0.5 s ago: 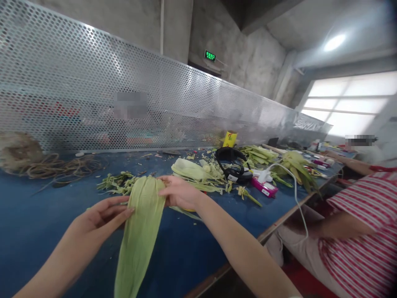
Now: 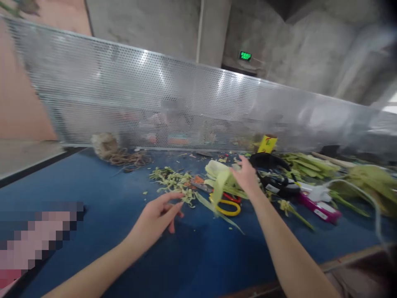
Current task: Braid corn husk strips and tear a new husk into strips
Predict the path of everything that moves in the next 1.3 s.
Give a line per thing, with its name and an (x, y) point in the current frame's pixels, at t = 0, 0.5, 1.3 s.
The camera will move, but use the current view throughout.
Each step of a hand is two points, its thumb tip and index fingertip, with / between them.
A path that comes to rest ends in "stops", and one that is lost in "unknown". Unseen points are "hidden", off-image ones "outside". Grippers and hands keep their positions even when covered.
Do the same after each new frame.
long green corn husk: (220, 187) (231, 198) (227, 198)
right hand: (231, 168)/(236, 158) (225, 174)/(224, 173) (220, 182)/(228, 170)

